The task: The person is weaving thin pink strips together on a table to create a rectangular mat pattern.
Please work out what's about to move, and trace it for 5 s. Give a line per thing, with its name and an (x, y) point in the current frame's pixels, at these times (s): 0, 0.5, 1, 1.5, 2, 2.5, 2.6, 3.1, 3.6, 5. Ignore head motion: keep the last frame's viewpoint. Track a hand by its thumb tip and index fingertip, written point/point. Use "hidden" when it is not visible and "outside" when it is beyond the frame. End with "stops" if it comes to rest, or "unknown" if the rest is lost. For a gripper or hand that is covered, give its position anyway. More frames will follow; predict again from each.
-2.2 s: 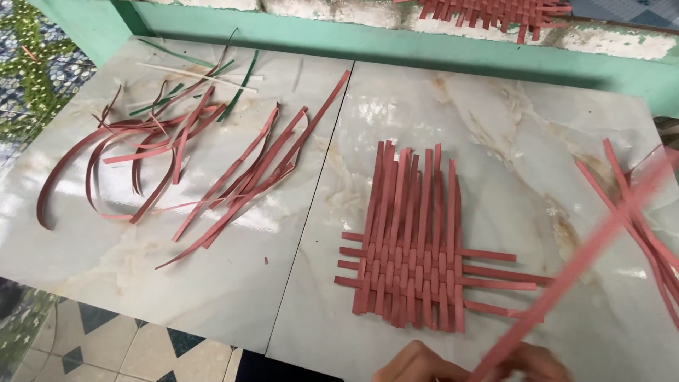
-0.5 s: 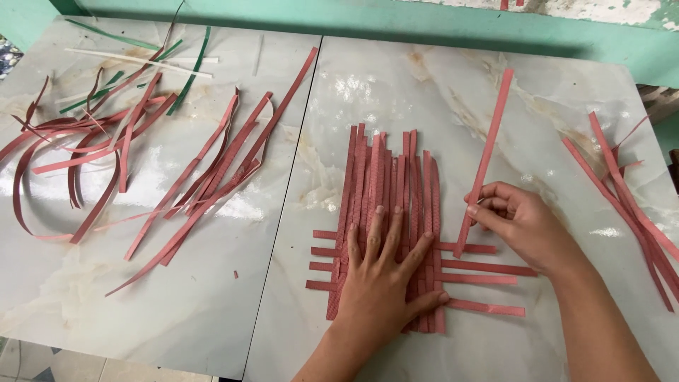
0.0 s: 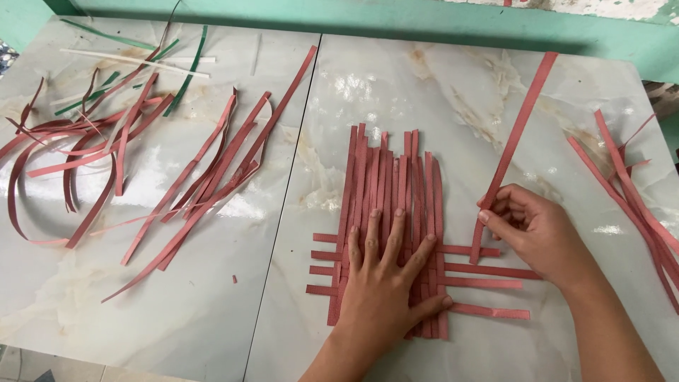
pink strip with square ends: (509, 156) (470, 178) (481, 193) (486, 189) (475, 227) (467, 233) (469, 235) (455, 240) (447, 239) (445, 232)
pink strip with tapered tip: (191, 224) (191, 224) (191, 224) (191, 224) (191, 224) (191, 224) (191, 224) (191, 224) (191, 224) (179, 218)
left hand: (450, 298)/(436, 233) (451, 295)/(436, 232) (453, 295)/(438, 232) (451, 296)/(436, 231) (451, 294)/(435, 232) (451, 295)/(435, 230) (451, 295)/(435, 230) (452, 293)/(435, 231) (451, 295)/(437, 231) (182, 220)/(180, 216)
right hand: (481, 215)/(482, 216) (474, 217)/(472, 199) (481, 217)/(486, 189) (477, 228)/(486, 232) (475, 249)/(480, 223) (467, 282)/(456, 231) (472, 311)/(461, 224) (459, 319)/(451, 228) (448, 317)/(444, 227) (579, 266)/(576, 257)

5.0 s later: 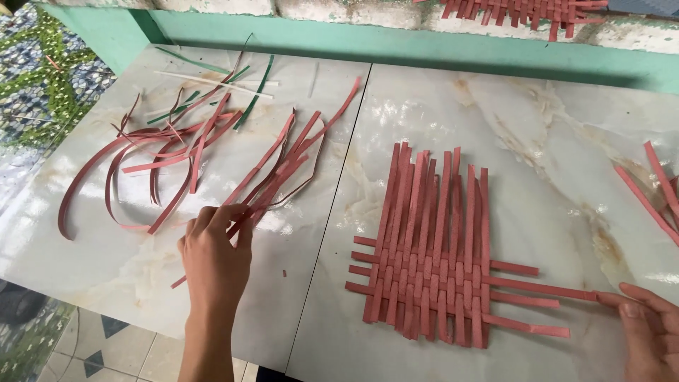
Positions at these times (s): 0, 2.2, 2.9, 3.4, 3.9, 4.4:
pink strip with tapered tip: (242, 218) (478, 247) (592, 160) (604, 173) (522, 185) (522, 186)
left hand: (250, 217)/(248, 214) (473, 261)/(471, 260) (495, 304)/(488, 267) (495, 317)/(491, 273) (496, 317)/(492, 276) (495, 317)/(486, 266)
right hand: (627, 295)/(623, 287) (557, 367)/(568, 362) (539, 230)/(540, 223) (533, 222)/(528, 232) (512, 232)/(512, 233) (512, 226)/(516, 232)

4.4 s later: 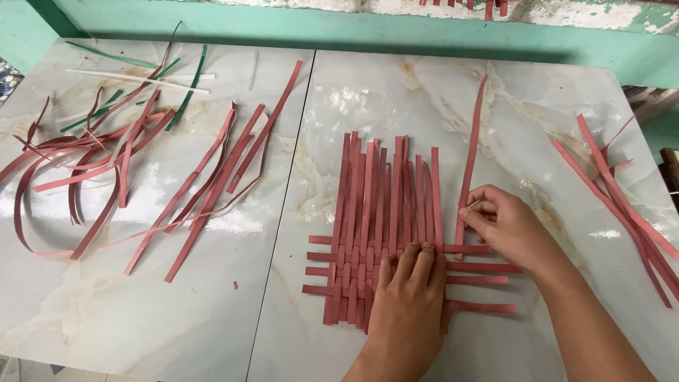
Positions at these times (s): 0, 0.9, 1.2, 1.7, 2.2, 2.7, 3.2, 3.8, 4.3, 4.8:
pink strip with tapered tip: (469, 168) (470, 183) (500, 175) (479, 200) (469, 210) (466, 222) (468, 224) (474, 218) (467, 235) (460, 238)
right hand: (462, 209)/(466, 214) (469, 220)/(470, 225) (479, 221)/(475, 222) (473, 232)/(479, 240) (467, 241)/(470, 246) (466, 230)/(470, 220) (471, 233)/(473, 219) (475, 233)/(475, 233) (468, 255)/(475, 220) (467, 292)/(458, 231)

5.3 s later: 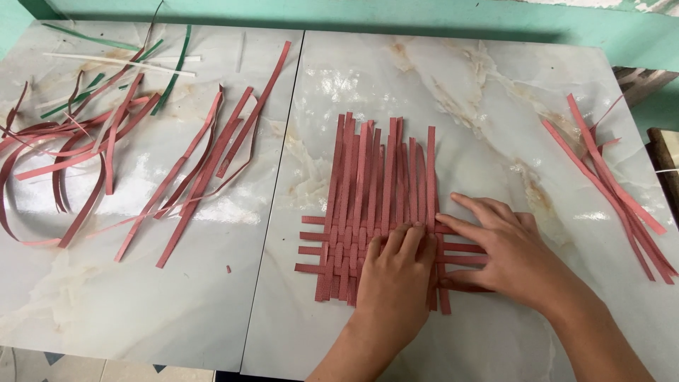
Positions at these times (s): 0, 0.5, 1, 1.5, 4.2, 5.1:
left hand: (424, 277)/(430, 237) (425, 279)/(430, 236) (451, 290)/(433, 237) (444, 288)/(434, 238) unknown

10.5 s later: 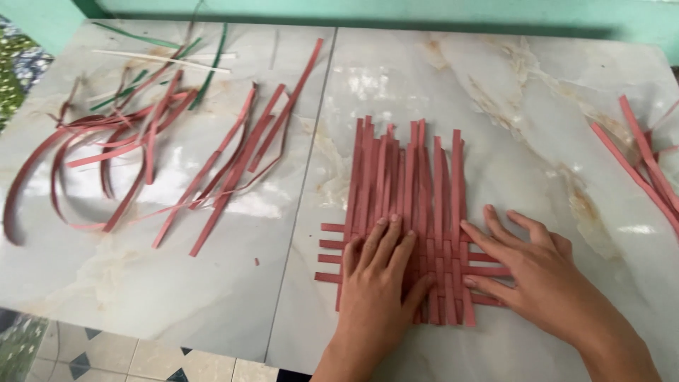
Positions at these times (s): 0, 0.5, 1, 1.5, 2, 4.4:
long pink strip: (290, 105) (290, 105) (290, 105) (290, 105) (290, 105) (595, 133)
left hand: (430, 275)/(414, 232) (433, 289)/(414, 241) (429, 287)/(411, 239) (426, 272)/(414, 239) (222, 219)/(214, 202) outside
right hand: (467, 282)/(461, 228) (484, 263)/(480, 211) (486, 265)/(480, 211) (476, 267)/(475, 216) (481, 242)/(476, 214) (525, 225)/(523, 227)

